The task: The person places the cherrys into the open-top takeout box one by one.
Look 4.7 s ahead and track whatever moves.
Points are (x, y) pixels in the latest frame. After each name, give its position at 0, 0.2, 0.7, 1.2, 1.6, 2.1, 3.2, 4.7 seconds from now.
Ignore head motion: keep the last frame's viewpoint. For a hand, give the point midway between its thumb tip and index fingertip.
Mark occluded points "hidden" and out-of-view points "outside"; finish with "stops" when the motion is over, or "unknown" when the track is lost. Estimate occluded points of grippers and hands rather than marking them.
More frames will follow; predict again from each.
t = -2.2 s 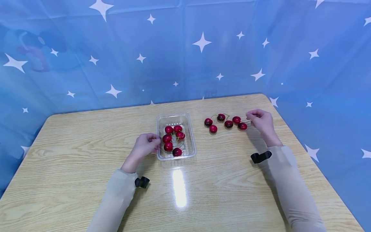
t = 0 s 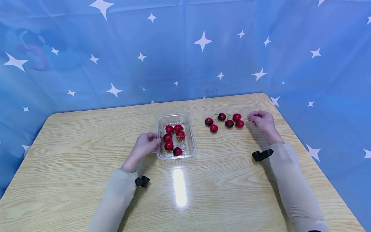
pair of red cherries: (238, 121) (239, 120) (239, 117) (235, 114) (232, 113) (225, 115) (191, 129) (181, 142)
right hand: (253, 115) (254, 115) (252, 112) (249, 109) (246, 108) (239, 109) (205, 123) (193, 135)

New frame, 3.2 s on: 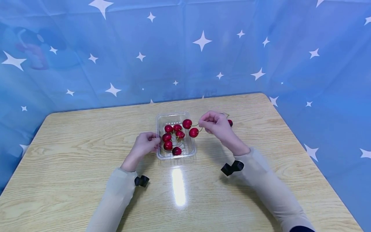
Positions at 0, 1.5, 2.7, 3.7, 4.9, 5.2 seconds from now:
pair of red cherries: (190, 128) (180, 142) stops
right hand: (204, 122) (192, 135) (203, 127) (212, 121) (229, 111) (231, 111)

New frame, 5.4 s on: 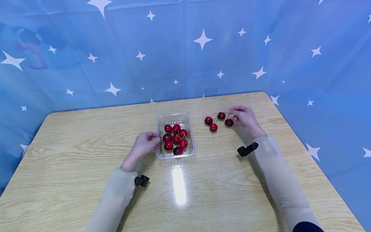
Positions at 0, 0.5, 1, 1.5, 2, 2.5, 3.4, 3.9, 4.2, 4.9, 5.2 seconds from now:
pair of red cherries: (225, 119) (225, 119) (225, 119) (225, 122) (223, 123) (229, 120) (223, 115) (219, 115) (215, 116) (205, 118) (196, 122)
right hand: (234, 110) (234, 110) (232, 112) (233, 116) (234, 114) (234, 110) (229, 107) (226, 106) (222, 107) (210, 110) (202, 113)

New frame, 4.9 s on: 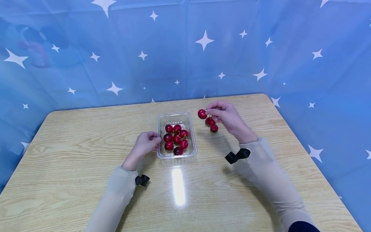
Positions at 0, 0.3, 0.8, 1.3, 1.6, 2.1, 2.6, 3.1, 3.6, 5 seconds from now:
pair of red cherries: (206, 119) (197, 122) (184, 133) (171, 138) (173, 140) stops
right hand: (211, 110) (203, 113) (187, 124) (178, 132) (177, 135) (179, 133) (175, 140) (181, 131) (187, 127) (205, 116)

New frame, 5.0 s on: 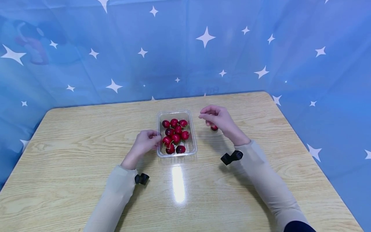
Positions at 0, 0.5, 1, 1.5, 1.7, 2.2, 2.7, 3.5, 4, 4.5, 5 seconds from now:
pair of red cherries: (213, 126) (213, 126) (213, 126) (213, 126) (213, 126) (212, 123) (214, 123) (211, 120) (207, 121) (198, 124) (189, 130)
right hand: (206, 115) (217, 109) (225, 106) (227, 109) (226, 110) (223, 111) (224, 110) (221, 107) (217, 106) (209, 109) (198, 114)

